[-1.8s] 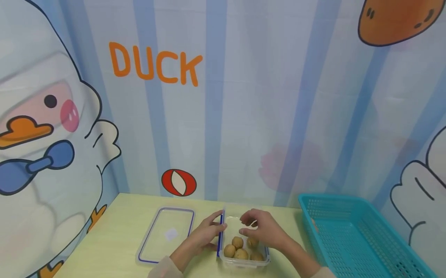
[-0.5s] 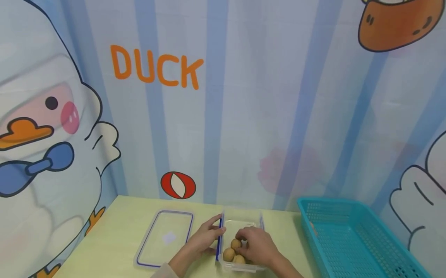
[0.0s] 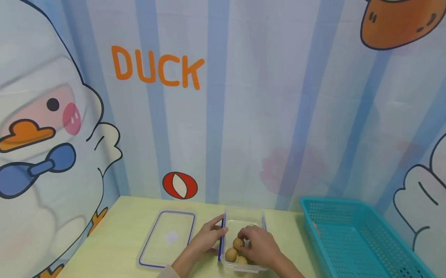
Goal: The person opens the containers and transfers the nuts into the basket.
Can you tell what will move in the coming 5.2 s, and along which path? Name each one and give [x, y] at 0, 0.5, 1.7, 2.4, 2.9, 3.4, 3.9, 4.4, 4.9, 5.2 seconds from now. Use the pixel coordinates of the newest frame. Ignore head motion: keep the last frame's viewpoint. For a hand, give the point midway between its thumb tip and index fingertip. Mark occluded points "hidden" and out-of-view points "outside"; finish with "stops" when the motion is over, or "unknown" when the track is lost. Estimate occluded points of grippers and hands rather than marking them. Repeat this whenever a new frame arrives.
walnut: [238, 243] [238, 242] [236, 222] [272, 192] [310, 192] [320, 203] [325, 215] [326, 222] [325, 229] [325, 229]
right hand: [236, 237] [236, 236] [234, 216] [267, 190] [301, 189] [311, 199] [315, 208] [316, 213] [313, 204] [294, 190]

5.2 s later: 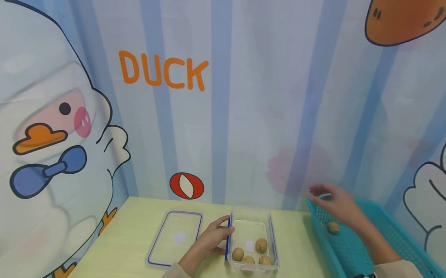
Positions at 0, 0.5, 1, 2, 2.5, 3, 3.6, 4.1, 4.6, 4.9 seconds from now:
walnut: [238, 254] [238, 254] [238, 254] [238, 254] [237, 255] [237, 256] [236, 256] [238, 255] [238, 254] [244, 244]
right hand: [301, 189] [264, 192] [241, 218] [236, 240] [235, 244] [235, 246] [234, 247] [234, 245] [236, 244] [240, 236]

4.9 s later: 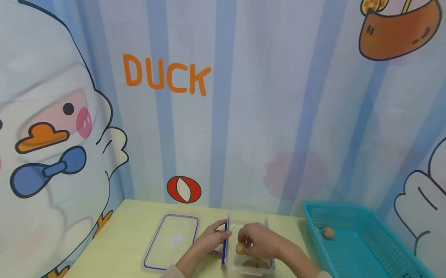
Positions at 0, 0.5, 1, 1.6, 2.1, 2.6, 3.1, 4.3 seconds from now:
walnut: [241, 248] [266, 228] [303, 211] [324, 208] [330, 220] [329, 224] [329, 225] [331, 240]
right hand: [238, 240] [259, 221] [293, 205] [313, 202] [320, 211] [319, 216] [319, 218] [281, 193]

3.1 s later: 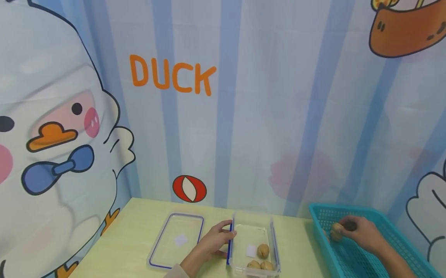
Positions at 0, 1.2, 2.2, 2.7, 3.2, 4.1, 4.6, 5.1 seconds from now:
walnut: [337, 228] [339, 243] stops
walnut: [263, 251] [263, 251] [263, 251] [263, 251] [263, 250] [261, 250] [257, 244] [261, 233]
right hand: [326, 220] [286, 194] [253, 229] [255, 237] [257, 242] [258, 240] [252, 236] [256, 228]

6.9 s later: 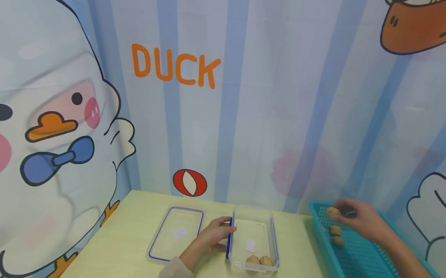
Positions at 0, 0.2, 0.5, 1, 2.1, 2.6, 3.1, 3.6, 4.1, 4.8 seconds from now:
walnut: [333, 212] [336, 215] [337, 218] [339, 223] [341, 232] [345, 273] stops
right hand: [321, 207] [324, 208] [327, 211] [328, 213] [329, 223] [324, 213] [282, 206] [254, 219] [249, 234] [249, 247]

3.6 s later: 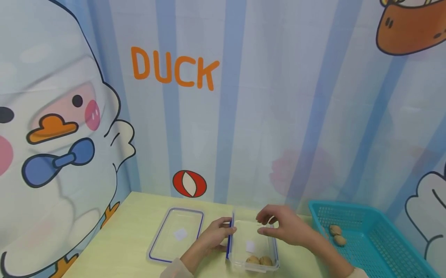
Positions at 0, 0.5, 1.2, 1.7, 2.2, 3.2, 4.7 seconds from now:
walnut: [252, 262] [252, 262] [252, 262] [251, 259] [257, 241] [309, 217] [337, 230]
right hand: [254, 220] [248, 234] [249, 248] [249, 250] [253, 233] [300, 210] [327, 222]

